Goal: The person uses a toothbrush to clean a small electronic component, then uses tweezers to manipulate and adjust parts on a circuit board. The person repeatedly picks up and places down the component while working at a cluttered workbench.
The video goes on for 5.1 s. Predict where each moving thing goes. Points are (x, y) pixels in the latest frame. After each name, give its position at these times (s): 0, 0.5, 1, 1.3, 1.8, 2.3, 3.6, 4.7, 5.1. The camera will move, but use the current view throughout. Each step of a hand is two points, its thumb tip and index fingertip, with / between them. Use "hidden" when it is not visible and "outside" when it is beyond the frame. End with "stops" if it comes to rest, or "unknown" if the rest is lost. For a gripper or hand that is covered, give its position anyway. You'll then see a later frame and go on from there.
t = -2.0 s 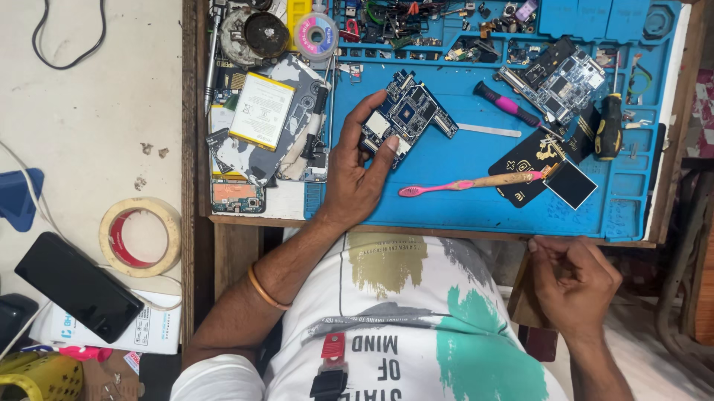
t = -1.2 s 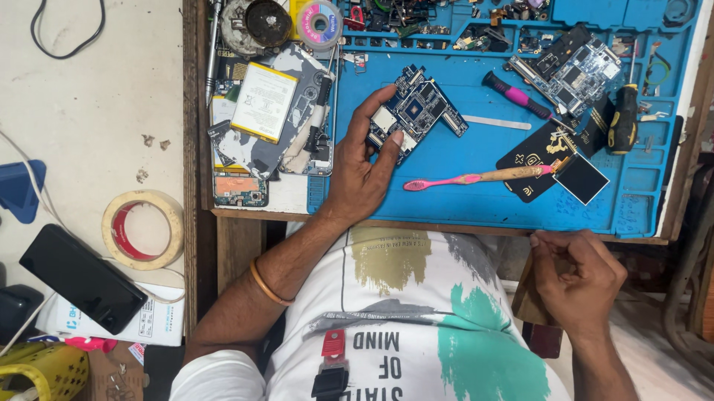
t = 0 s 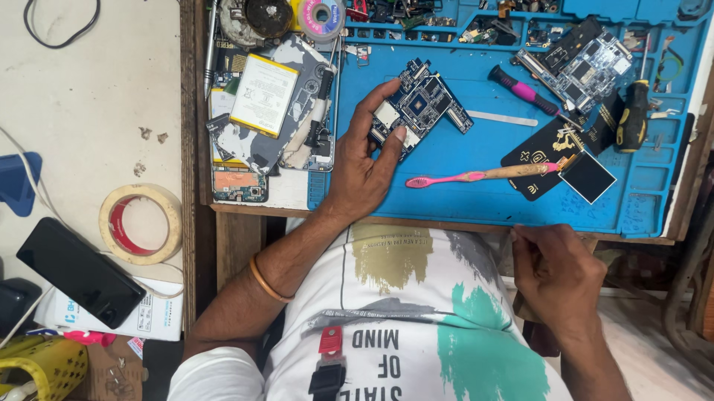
blue L-shaped circuit board: (417, 107) (414, 132) (384, 145) (376, 144) stops
small black electronic component: hidden (547, 193) (439, 110) (419, 122) (419, 129) (415, 129) (416, 131) (411, 132) (407, 129)
left hand: (400, 132)/(393, 86) (397, 142)/(397, 95) (404, 148)/(394, 114) (407, 140)/(405, 115) (407, 143)/(409, 125) (405, 144)/(409, 120) (404, 143)/(403, 119) (409, 146)/(409, 119) (411, 146)/(410, 110)
right hand: (519, 237)/(521, 227) (565, 192)/(560, 179) (459, 101)/(454, 88) (434, 127)/(436, 103) (427, 136)/(429, 112) (428, 134)/(431, 121) (429, 137)/(429, 124) (419, 151)/(424, 126) (479, 107)/(487, 85)

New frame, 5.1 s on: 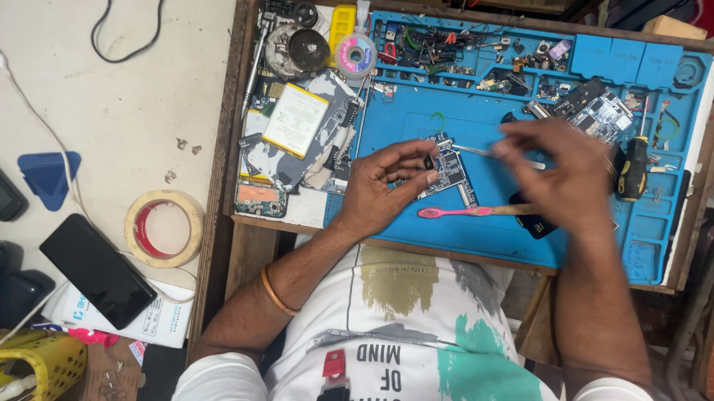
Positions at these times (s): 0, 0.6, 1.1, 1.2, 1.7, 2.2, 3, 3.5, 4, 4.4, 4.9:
small black electronic component: (428, 163) (434, 165) (425, 161) (424, 163) (423, 162) (427, 163) (425, 167) (422, 163) (425, 171) (430, 171) (422, 178)
metal tweezers: (491, 155) (466, 159) (457, 147) (454, 144) (454, 158) (398, 180) (388, 182) (398, 182) (399, 186) (405, 178) (396, 184)
left hand: (431, 179)/(432, 146) (428, 181)/(435, 145) (419, 170)/(426, 132) (420, 171)/(429, 138) (424, 175)/(432, 154) (422, 175)/(414, 169) (420, 177)/(417, 173) (413, 172)/(408, 167) (421, 181)/(419, 175) stops
right hand: (497, 149)/(505, 131) (498, 168)/(506, 158) (486, 152)/(500, 159) (488, 151)/(501, 156) (490, 154)/(498, 147) (449, 176)/(441, 163) (438, 174)/(431, 158) (444, 179)/(434, 160) (443, 186)/(435, 165) (446, 179)/(437, 164) (440, 187)/(433, 170)

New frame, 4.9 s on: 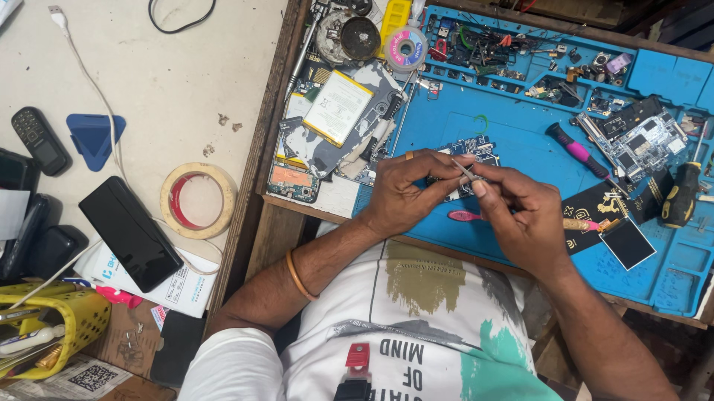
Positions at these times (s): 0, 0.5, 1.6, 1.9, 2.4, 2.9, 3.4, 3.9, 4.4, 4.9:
small black electronic component: (463, 177) (471, 166) (470, 185) (471, 184) (470, 186) (470, 178) (471, 168) (471, 169) (484, 175) (478, 179)
metal tweezers: (469, 175) (485, 166) (472, 168) (480, 181) (475, 174) (497, 171) (564, 396) (485, 245) (503, 208) (514, 200)
left hand: (463, 182)/(459, 176) (456, 175)/(463, 160) (458, 180)/(455, 156) (456, 178)/(449, 160) (457, 180)/(445, 164) (458, 175)/(455, 161) (454, 172)/(454, 161) (457, 179)/(456, 169) (474, 185)/(477, 172) (467, 186)/(471, 180)
right hand: (479, 189)/(473, 171) (494, 177)/(482, 167) (486, 184)/(471, 169) (494, 187)/(469, 167) (487, 187)/(472, 175) (509, 178)/(500, 150) (419, 323)/(395, 303) (488, 218)/(468, 202) (487, 185)/(487, 164) (481, 192)/(486, 177)

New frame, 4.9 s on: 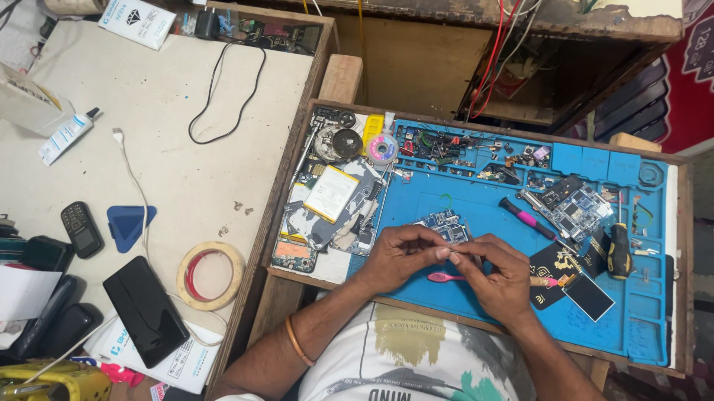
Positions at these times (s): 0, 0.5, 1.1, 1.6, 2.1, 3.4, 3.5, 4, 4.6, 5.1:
small black electronic component: (451, 247) (454, 248) (454, 249) (451, 239) (452, 244) (451, 234) (446, 229) (451, 239) (450, 240) (444, 244)
metal tweezers: (482, 263) (463, 259) (463, 255) (466, 255) (469, 262) (464, 253) (465, 254) (458, 242) (455, 239) (443, 242)
pink toothbrush: (460, 278) (460, 278) (460, 278) (460, 278) (460, 278) (460, 278) (460, 278) (460, 278) (460, 278) (516, 278)
left hand: (442, 254)/(445, 249) (443, 257)/(447, 245) (445, 260)/(448, 242) (438, 246)/(444, 229) (443, 252)/(448, 237) (441, 249)/(444, 228) (436, 239)/(441, 229) (440, 245)/(443, 235) (441, 246)/(442, 235) (437, 244)/(437, 240)
right hand: (455, 259)/(456, 245) (459, 252)/(454, 239) (460, 254)/(458, 236) (460, 252)/(459, 235) (463, 247)/(457, 242) (470, 244)/(461, 228) (473, 243)/(472, 216) (464, 250)/(453, 232) (463, 251)/(452, 234) (454, 255)/(447, 230)

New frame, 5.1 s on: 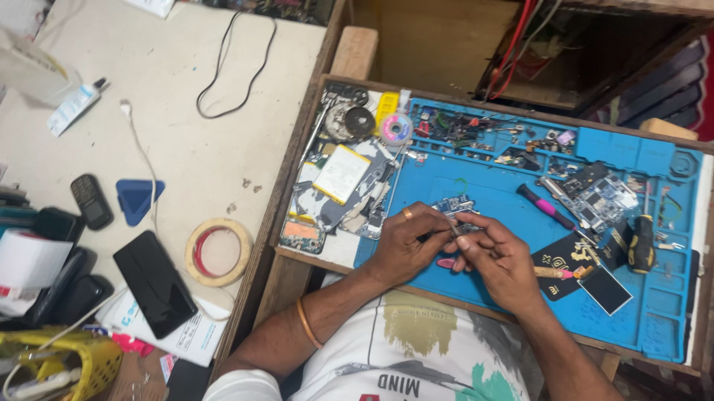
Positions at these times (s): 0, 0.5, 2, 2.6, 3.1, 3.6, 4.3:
pink toothbrush: (538, 272) (539, 284) (467, 267) stops
right hand: (466, 243)/(459, 217) (467, 238)/(449, 225) (464, 238)/(448, 227) (475, 232)/(456, 217) (462, 235)/(447, 222) (459, 242)/(445, 219) (459, 241)/(445, 223)

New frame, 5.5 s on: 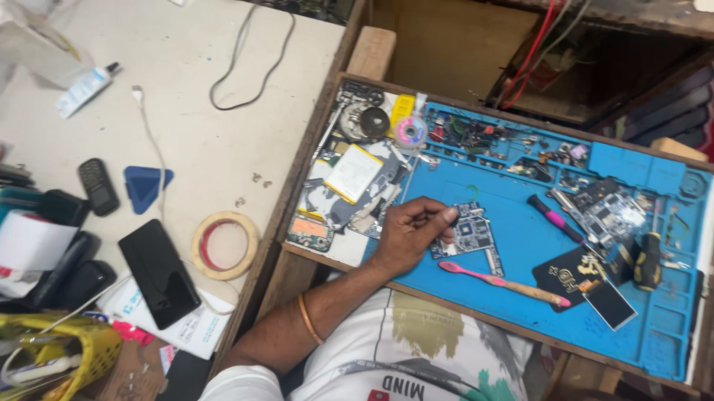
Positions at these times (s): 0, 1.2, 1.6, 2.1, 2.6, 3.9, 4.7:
small black electronic component: (455, 213) (475, 237) (477, 240) (474, 247) (480, 243) (479, 244) (483, 249)
metal tweezers: hidden (512, 245) (517, 248) (513, 260) (520, 261) (483, 245) (484, 237)
left hand: (449, 217)/(453, 217) (464, 241)/(471, 216) (469, 248)/(474, 232) (470, 251)/(472, 242) (470, 246)/(481, 232) (469, 249)/(469, 238) (475, 258)/(476, 248)
right hand: (534, 291)/(505, 318) (481, 249)/(481, 229) (485, 250)/(486, 237) (480, 258)/(483, 245) (485, 255)/(489, 243) (491, 258)/(482, 239) (495, 249)/(484, 246)

